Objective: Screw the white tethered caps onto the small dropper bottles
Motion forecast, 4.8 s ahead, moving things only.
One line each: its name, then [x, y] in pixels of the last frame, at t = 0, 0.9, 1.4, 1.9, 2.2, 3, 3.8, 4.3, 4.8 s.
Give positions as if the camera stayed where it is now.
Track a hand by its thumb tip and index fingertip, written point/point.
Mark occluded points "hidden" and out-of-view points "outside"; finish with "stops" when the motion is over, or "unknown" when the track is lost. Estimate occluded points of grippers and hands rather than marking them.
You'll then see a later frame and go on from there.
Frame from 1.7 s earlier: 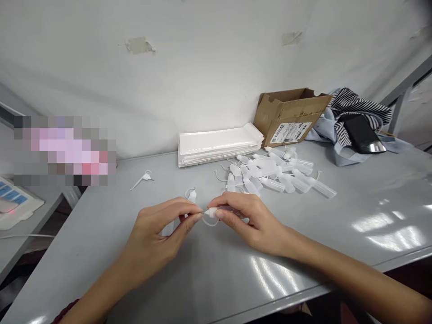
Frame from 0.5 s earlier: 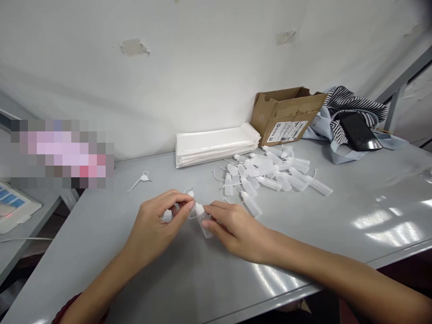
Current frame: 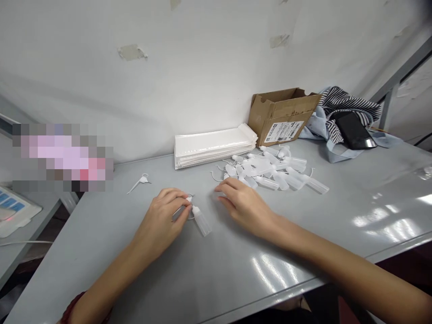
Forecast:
small translucent dropper bottle with white cap: [245, 204] [239, 204] [229, 201] [226, 203] [228, 198] [220, 207] [221, 208] [219, 212] [218, 208]
left hand: [190, 205]/[192, 209] [193, 208]/[194, 205] [195, 209]/[199, 210] [195, 208]/[197, 208] [196, 208]/[196, 208] [197, 211]/[202, 211] [198, 214]/[204, 214] [199, 218]/[207, 221] [199, 216]/[206, 212]
right hand: [222, 197]/[215, 196] [235, 206]/[250, 209] [224, 207]/[234, 205] [222, 209]/[231, 206] [222, 205]/[230, 201] [216, 215]/[216, 205] [218, 216]/[217, 208] [217, 219]/[217, 218] [215, 214]/[215, 213]

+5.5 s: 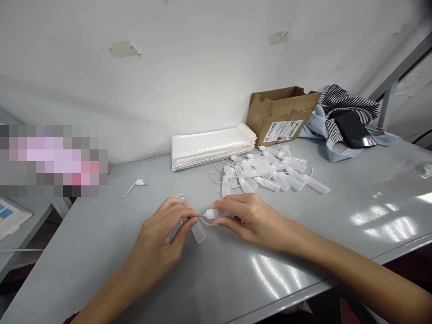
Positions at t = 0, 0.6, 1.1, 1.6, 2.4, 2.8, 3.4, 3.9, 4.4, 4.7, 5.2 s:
small translucent dropper bottle with white cap: [217, 213] [217, 215] [216, 215] [210, 221] [217, 227] stops
small translucent dropper bottle with white cap: hidden hidden hidden hidden [259, 164] [243, 162] [239, 217] [231, 203] [225, 209] [226, 210] [223, 213]
left hand: [195, 219]/[200, 221] [197, 221]/[202, 224] [189, 210]/[192, 211] [182, 202]/[183, 214] [183, 204]/[184, 215] [184, 204]/[186, 213] [196, 219]/[203, 204] [200, 224]/[201, 231] [200, 228]/[204, 232] stops
right hand: [213, 221]/[214, 219] [213, 224]/[213, 223] [209, 223]/[214, 221] [208, 237]/[202, 205] [256, 166]/[255, 160] [245, 161]/[243, 167] [227, 198]/[237, 221] [228, 184]/[234, 206] [225, 192]/[231, 212] [224, 193]/[232, 212] [225, 198]/[227, 210]

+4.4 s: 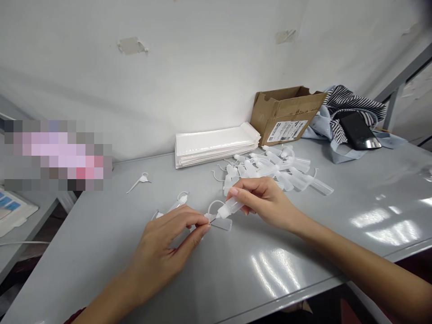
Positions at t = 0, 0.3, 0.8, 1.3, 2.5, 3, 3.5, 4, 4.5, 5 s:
small translucent dropper bottle with white cap: [229, 207] [230, 208] [227, 210] [225, 214] [228, 210] [225, 213] [225, 216] [203, 205] [197, 202] [193, 204]
left hand: [205, 225]/[208, 229] [204, 225]/[209, 229] [206, 224]/[209, 228] [205, 223]/[210, 227] [202, 226]/[208, 228] [201, 224]/[210, 227] [203, 227]/[211, 231] [193, 216]/[190, 229] [193, 216]/[181, 239] [195, 216]/[183, 238]
right hand: [230, 190]/[235, 210] [229, 191]/[236, 210] [230, 195]/[231, 208] [227, 200]/[233, 216] [226, 192]/[231, 214] [225, 196]/[243, 218] [221, 197]/[238, 220] [247, 167]/[246, 163] [254, 170]/[252, 165] [247, 167]/[249, 161]

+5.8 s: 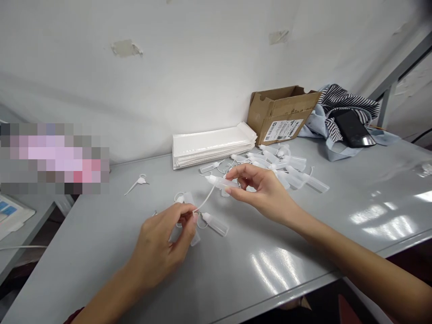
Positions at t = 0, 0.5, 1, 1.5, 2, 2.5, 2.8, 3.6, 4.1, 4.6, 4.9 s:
small translucent dropper bottle with white cap: [221, 183] [220, 189] [217, 200] [217, 198] [219, 200] [218, 207] [218, 204] [217, 204] [218, 207] [216, 203] [215, 203]
left hand: [196, 216]/[197, 216] [190, 207]/[195, 207] [187, 206]/[194, 204] [189, 209]/[195, 207] [193, 214]/[200, 212] [191, 216]/[200, 215] [191, 215]/[197, 209] [193, 214]/[195, 220] [195, 216]/[200, 220] [193, 213]/[196, 208] [192, 213]/[196, 208]
right hand: [228, 189]/[228, 181] [225, 196]/[224, 191] [223, 204]/[219, 199] [225, 202]/[219, 198] [221, 204]/[216, 199] [216, 213]/[210, 204] [216, 209]/[210, 201] [218, 208]/[212, 201] [219, 207]/[213, 206] [215, 208]/[211, 201] [215, 208]/[210, 200]

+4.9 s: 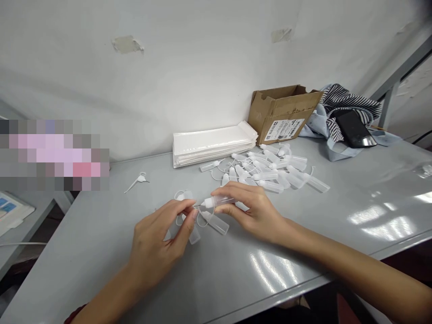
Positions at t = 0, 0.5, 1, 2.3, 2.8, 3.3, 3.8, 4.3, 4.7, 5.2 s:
small translucent dropper bottle with white cap: [216, 202] [216, 207] [205, 201] stops
small translucent dropper bottle with white cap: hidden hidden hidden [218, 187] [220, 183] [220, 184] [215, 196] [215, 197] [216, 197] [217, 203]
left hand: [192, 211]/[196, 206] [192, 213]/[199, 214] [184, 207]/[184, 217] [200, 217]/[206, 199] [198, 217]/[201, 212] [188, 204]/[189, 206] [190, 206]/[195, 206] [191, 207]/[195, 206] [192, 210]/[198, 207] [193, 216]/[203, 214]
right hand: [215, 207]/[211, 199] [214, 212]/[209, 207] [227, 185]/[224, 176] [229, 182]/[223, 183] [229, 178]/[225, 183] [229, 182]/[227, 183] [222, 191]/[221, 193] [221, 192]/[221, 194] [222, 194]/[222, 195] [219, 200]/[222, 199]

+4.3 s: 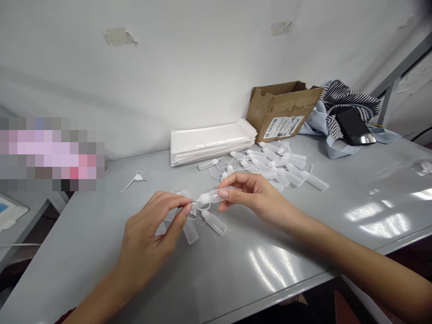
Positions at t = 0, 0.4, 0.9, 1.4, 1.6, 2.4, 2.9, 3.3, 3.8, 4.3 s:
small translucent dropper bottle with white cap: [213, 196] [214, 197] [215, 202] stops
left hand: [188, 207]/[193, 205] [190, 209]/[196, 207] [191, 216]/[200, 213] [192, 215]/[200, 215] [193, 213]/[199, 209] [193, 215]/[198, 217] [196, 216]/[201, 220] [197, 214]/[201, 221] [194, 211]/[201, 217] [194, 213]/[198, 219]
right hand: [219, 191]/[219, 193] [220, 193]/[220, 194] [217, 199]/[220, 198] [214, 202]/[217, 202] [217, 196]/[220, 197] [219, 199]/[219, 196] [219, 201]/[221, 204] [219, 200]/[220, 203] [218, 196]/[219, 198] [216, 194]/[224, 192]

